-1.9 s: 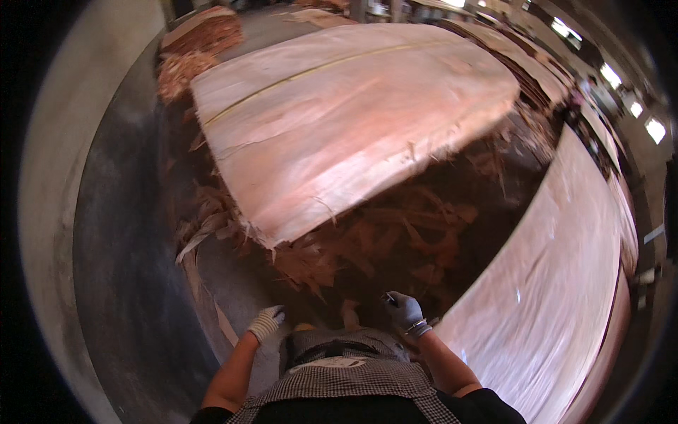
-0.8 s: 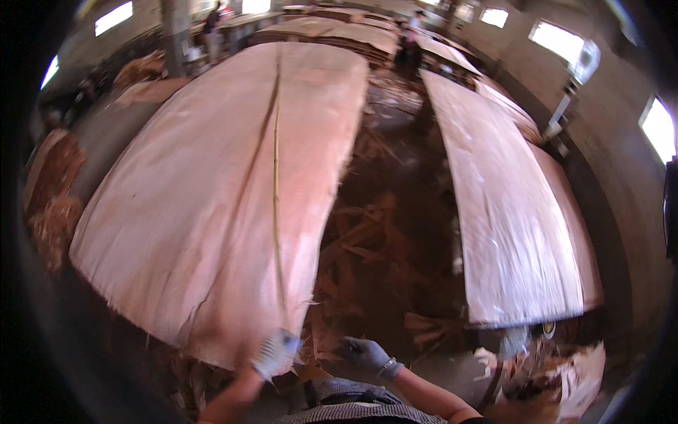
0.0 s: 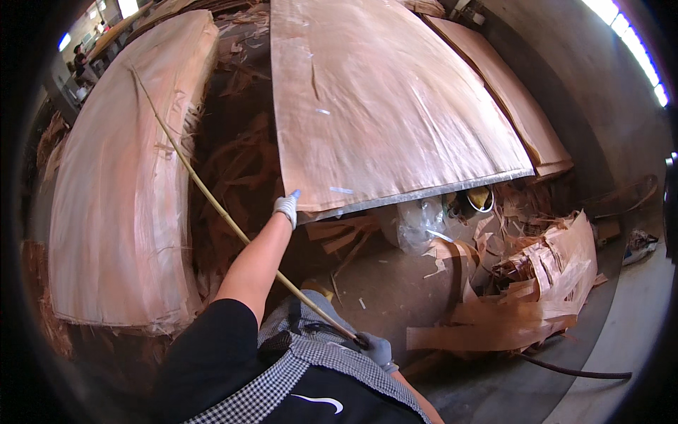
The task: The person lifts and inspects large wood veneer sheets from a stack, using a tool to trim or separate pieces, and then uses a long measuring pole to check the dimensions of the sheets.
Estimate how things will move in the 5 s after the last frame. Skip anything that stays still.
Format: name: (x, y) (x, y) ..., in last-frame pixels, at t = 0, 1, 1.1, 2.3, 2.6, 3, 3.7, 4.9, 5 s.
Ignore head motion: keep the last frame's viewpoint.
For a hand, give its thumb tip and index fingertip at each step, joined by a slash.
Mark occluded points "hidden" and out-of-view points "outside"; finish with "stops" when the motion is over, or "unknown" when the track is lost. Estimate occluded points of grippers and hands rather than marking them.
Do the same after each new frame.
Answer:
long bamboo pole: (217, 207) (316, 111) (318, 110) (448, 186) (451, 178) hidden hidden hidden hidden
taped veneer sheet: (376, 95) (399, 71) (397, 71) (395, 68) (393, 69) (428, 91) (477, 107) (522, 106) (526, 107)
left hand: (297, 191)/(296, 196) (370, 91)/(365, 108) (391, 93)/(382, 109) (353, 185)/(352, 193) (361, 188)/(356, 195) (401, 173)/(394, 181) (475, 173)/(471, 176) (551, 163)/(548, 170) (548, 164)/(545, 174)
right hand: (354, 345)/(357, 336) (430, 262)/(435, 267) (432, 254)/(437, 260) (460, 194)/(464, 203) (460, 179)/(461, 184) (489, 167)/(489, 169) (544, 176)/(541, 180) (581, 161)/(581, 161) (584, 159)/(583, 159)

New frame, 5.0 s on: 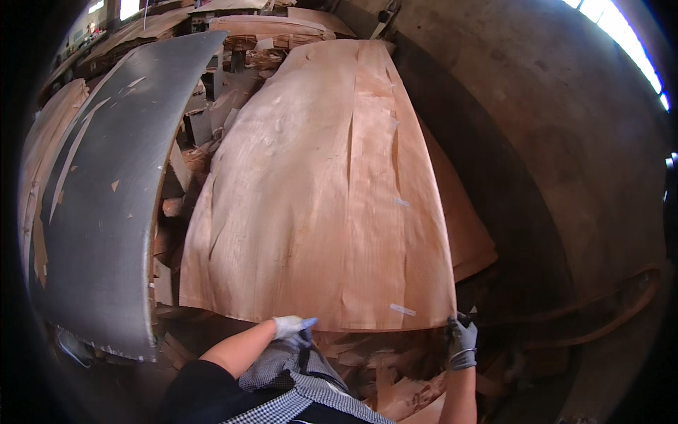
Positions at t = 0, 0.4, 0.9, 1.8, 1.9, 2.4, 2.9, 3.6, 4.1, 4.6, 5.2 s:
taped veneer sheet: (323, 180) (396, 171) (418, 173) (413, 185) (410, 188) (409, 187) (403, 186) (394, 217) (394, 232) (395, 230) (378, 202)
small dark trimming knife: (468, 315) (536, 245) (528, 228) (495, 267) (496, 266) (494, 255) (493, 245) hidden hidden hidden hidden
left hand: (315, 323)/(311, 339) (306, 303)/(322, 307) (354, 278)/(352, 276) (356, 304)/(354, 296) (354, 305)/(353, 298) (355, 312)/(351, 310) (351, 292)/(349, 291) (355, 294)/(352, 298) (348, 298)/(345, 301) (362, 300)/(351, 304) (394, 284)/(388, 278)
right hand: (451, 315)/(453, 313) (524, 250)/(525, 249) (519, 234)/(520, 233) (489, 266)/(491, 266) (490, 266)/(493, 265) (494, 266)/(498, 263) (487, 247)/(490, 245) (484, 252)/(484, 251) (482, 259)/(484, 257) (482, 260)/(483, 255) (479, 280)/(481, 272)

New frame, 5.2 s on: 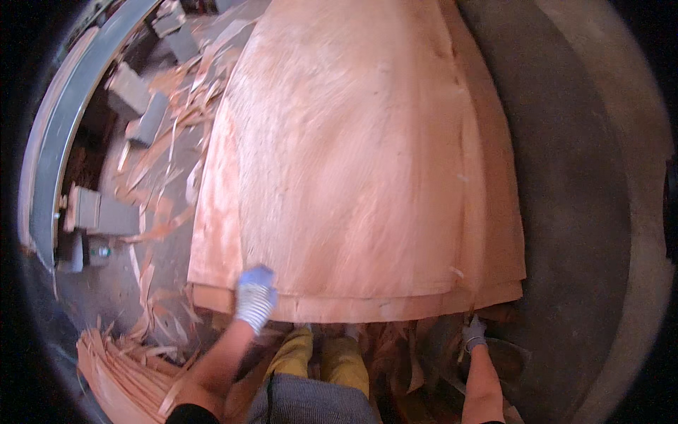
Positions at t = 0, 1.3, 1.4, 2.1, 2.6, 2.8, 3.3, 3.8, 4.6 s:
long bamboo pole: hidden hidden hidden (435, 310) (457, 194) (484, 192) (520, 174) (531, 169) (419, 148)
taped veneer sheet: (344, 138) (407, 141) (407, 144) (438, 154) (483, 167) (494, 160) (364, 92) stops
left hand: (272, 289)/(269, 275) (317, 295)/(310, 285) (317, 295)/(309, 285) (452, 263)/(441, 264) (521, 265)/(516, 256) (527, 268)/(515, 264) (404, 329)/(388, 327) (360, 373)/(349, 367) (269, 392)/(264, 388)
right hand: (464, 327)/(477, 314) (465, 305)/(466, 303) (466, 306)/(467, 304) (435, 352)/(436, 350) (443, 355)/(443, 354) (469, 350)/(465, 349) (505, 338)/(506, 338) (513, 322)/(516, 318) (453, 375)/(463, 372)

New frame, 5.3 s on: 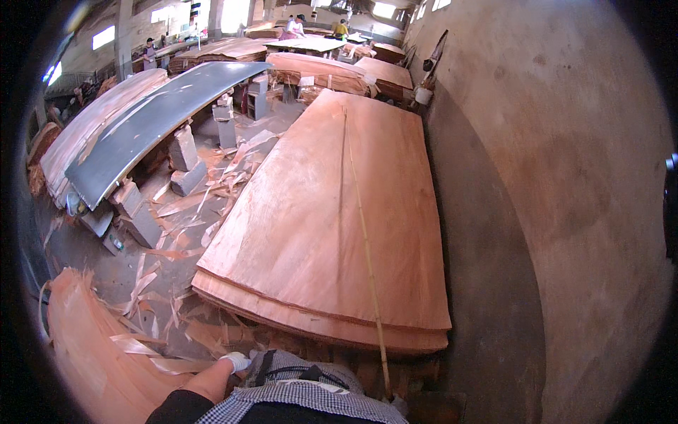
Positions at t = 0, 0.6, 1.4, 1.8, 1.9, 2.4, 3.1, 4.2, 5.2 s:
long bamboo pole: (363, 228) (347, 236) (236, 167) (168, 147) (155, 150) (110, 146) (68, 144) (42, 150) (44, 151)
long veneer scrap strip: hidden hidden hidden (94, 138) (94, 138) (94, 138) (94, 138) (89, 139) (92, 158)
small dark trimming knife: hidden hidden (282, 313) (184, 252) (164, 242) (105, 208) (88, 171) hidden hidden
left hand: (252, 363)/(246, 364) (283, 352)/(275, 352) (188, 341)/(189, 345) (142, 298)/(146, 302) (139, 284)/(143, 286) (86, 227)/(89, 231) (49, 207)/(51, 210) unknown
right hand: (385, 398)/(392, 399) (382, 398)/(389, 399) (275, 297)/(280, 303) (178, 226)/(180, 233) (162, 223)/(164, 229) (102, 195)/(103, 199) (84, 173)/(89, 171) (63, 189)/(66, 184) (51, 215)/(53, 216)

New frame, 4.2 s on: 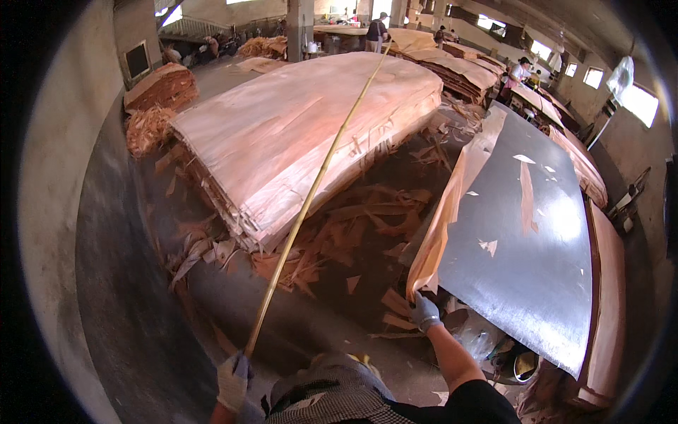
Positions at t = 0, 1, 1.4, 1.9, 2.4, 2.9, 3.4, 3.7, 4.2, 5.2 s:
long bamboo pole: (323, 170) (239, 128) (240, 129) (250, 113) (288, 81) (242, 118) (234, 107) (188, 155) (179, 153) hidden
veneer sheet with holes: (307, 117) (307, 117) (307, 117) (250, 117) (264, 116) (244, 104) (236, 100) (235, 99) (204, 99) (268, 127)
long veneer scrap strip: (456, 191) (387, 194) (360, 242) (360, 242) (360, 242) (360, 242) hidden hidden hidden hidden
left hand: (243, 358)/(249, 359) (170, 227)/(173, 227) (187, 178)/(190, 177) (220, 172)/(226, 169) (209, 128)/(211, 131) (201, 124)/(203, 126) (204, 147)/(201, 154) (192, 141)/(187, 149) (176, 163)/(176, 171) (211, 182)/(216, 184)
right hand: (409, 307)/(415, 294) (317, 341)/(325, 341) (269, 271)/(275, 273) (239, 185)/(239, 187) (209, 198)/(210, 197) (194, 179)/(196, 176) (192, 181)/(193, 182) (183, 169)/(186, 170) (195, 135)/(194, 140) (254, 252)/(255, 258)

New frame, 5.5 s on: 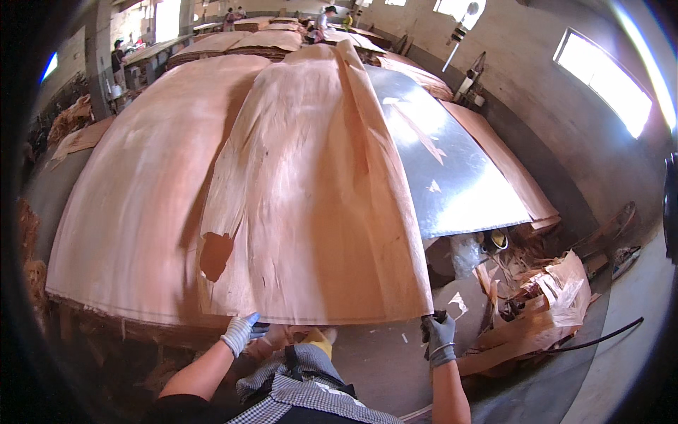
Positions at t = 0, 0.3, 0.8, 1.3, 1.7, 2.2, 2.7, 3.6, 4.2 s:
long bamboo pole: hidden hidden hidden (520, 233) (507, 218) (488, 162) (501, 165) (507, 185) (516, 174)
veneer sheet with holes: (318, 185) (381, 164) (435, 165) (440, 164) (434, 159) (434, 153) (443, 155) (458, 158) (449, 164)
left hand: (256, 315)/(259, 318) (340, 286)/(342, 290) (423, 251)/(423, 254) (435, 237)/(435, 239) (436, 240)/(433, 244) (426, 234)/(423, 238) stops
right hand: (425, 316)/(428, 318) (482, 270)/(484, 272) (506, 236)/(507, 238) (504, 216)/(503, 217) (501, 242)/(502, 243) (505, 230)/(507, 232) (516, 233)/(518, 236) (509, 232)/(509, 235) (527, 242)/(529, 245)

